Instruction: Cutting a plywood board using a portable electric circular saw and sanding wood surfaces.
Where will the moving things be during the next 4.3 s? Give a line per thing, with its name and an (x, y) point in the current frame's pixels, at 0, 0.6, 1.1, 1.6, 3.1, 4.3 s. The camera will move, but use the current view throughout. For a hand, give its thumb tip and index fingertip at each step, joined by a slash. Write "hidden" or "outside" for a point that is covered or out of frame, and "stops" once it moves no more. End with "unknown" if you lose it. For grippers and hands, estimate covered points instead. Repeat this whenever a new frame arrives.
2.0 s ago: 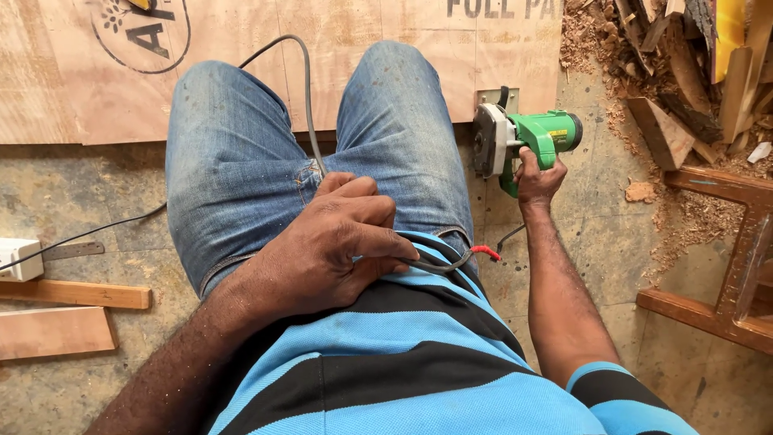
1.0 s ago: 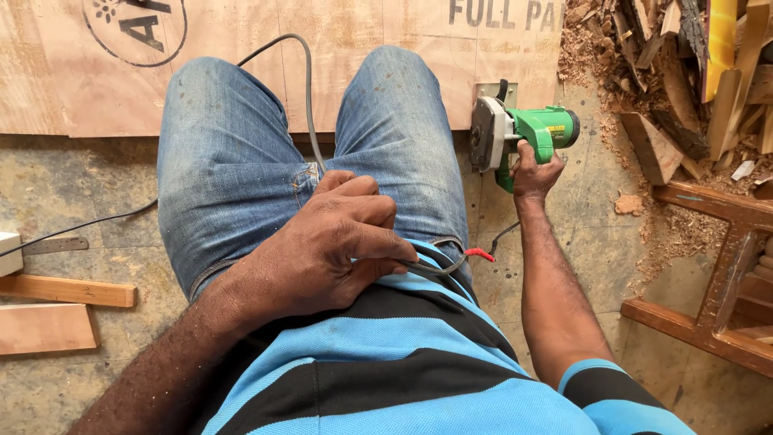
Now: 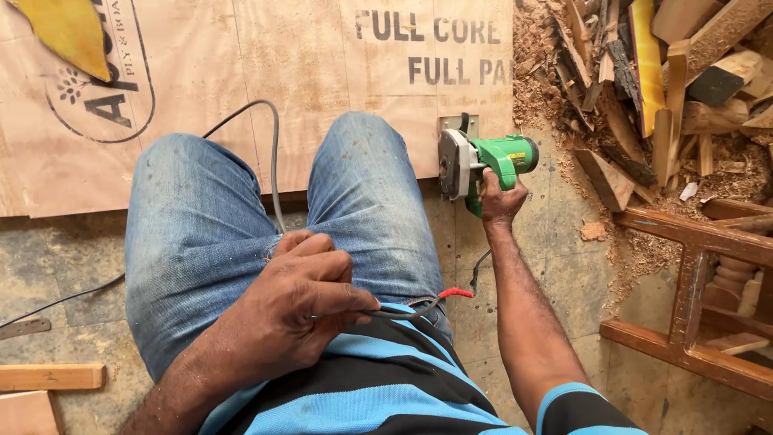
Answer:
green electric circular saw: (482, 160) (485, 153) (487, 145) (486, 132) (493, 67) outside
black power cord with red tape: (386, 314) (383, 315) (382, 316) (377, 317) (353, 266) (319, 204)
left hand: (366, 326)/(372, 317) (352, 318)/(364, 313) (354, 317)/(369, 308) (351, 316)/(360, 307) (316, 244)/(319, 226) (258, 153)/(262, 113)
right hand: (489, 168)/(486, 172) (493, 162)/(489, 168) (495, 151)/(492, 158) (495, 136)/(492, 143) (504, 69)/(501, 76) outside

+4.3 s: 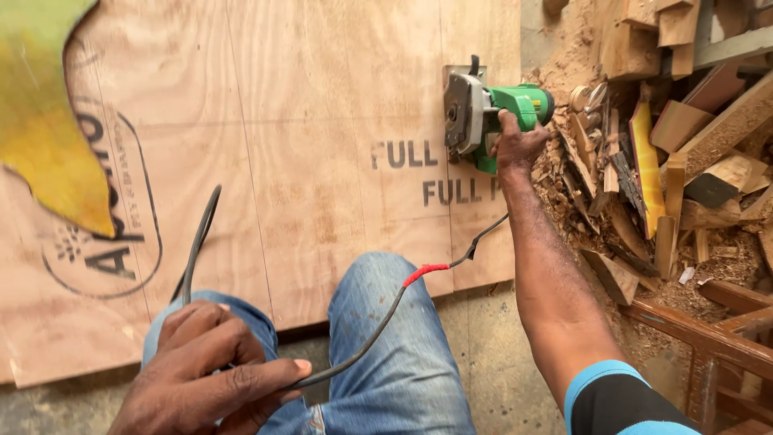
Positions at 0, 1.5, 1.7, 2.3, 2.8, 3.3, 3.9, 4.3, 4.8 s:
green electric circular saw: (492, 115) (486, 15) (486, 5) outside outside outside outside outside outside
black power cord with red tape: (338, 369) (302, 245) (301, 236) (290, 190) (290, 127) (327, 63) (378, 105) stops
left hand: (292, 395)/(298, 368) (230, 180)/(224, 149) (226, 170)/(223, 141) (219, 115)/(216, 91) (213, 30)/(205, 5) outside outside outside outside
right hand: (505, 110)/(505, 119) (498, 7)/(497, 17) outside/(497, 10) outside outside outside outside outside outside

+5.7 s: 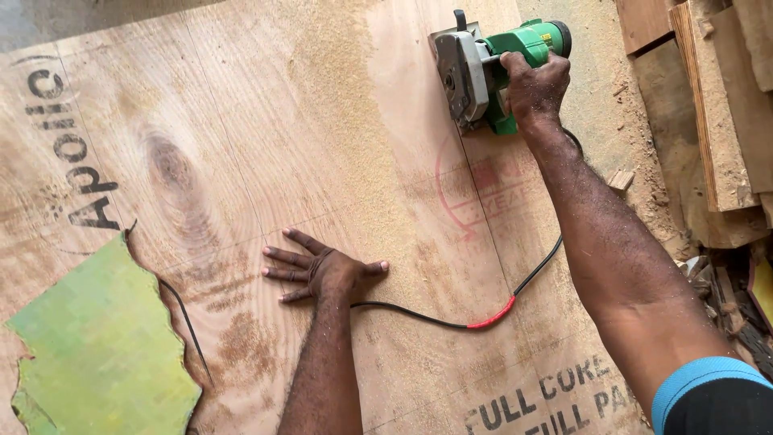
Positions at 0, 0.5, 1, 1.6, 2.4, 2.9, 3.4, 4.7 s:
green electric circular saw: (494, 71) (490, 40) (484, 17) outside outside outside outside outside
left hand: (387, 265)/(279, 234) (386, 261)/(281, 233) (385, 261)/(282, 231) (385, 258)/(284, 230) (386, 257)/(285, 227) (385, 255)/(285, 227) (382, 256)/(282, 228) (383, 246)/(278, 221)
right hand: (508, 53)/(512, 65) (504, 23)/(508, 33) outside/(503, 8) outside outside outside outside outside

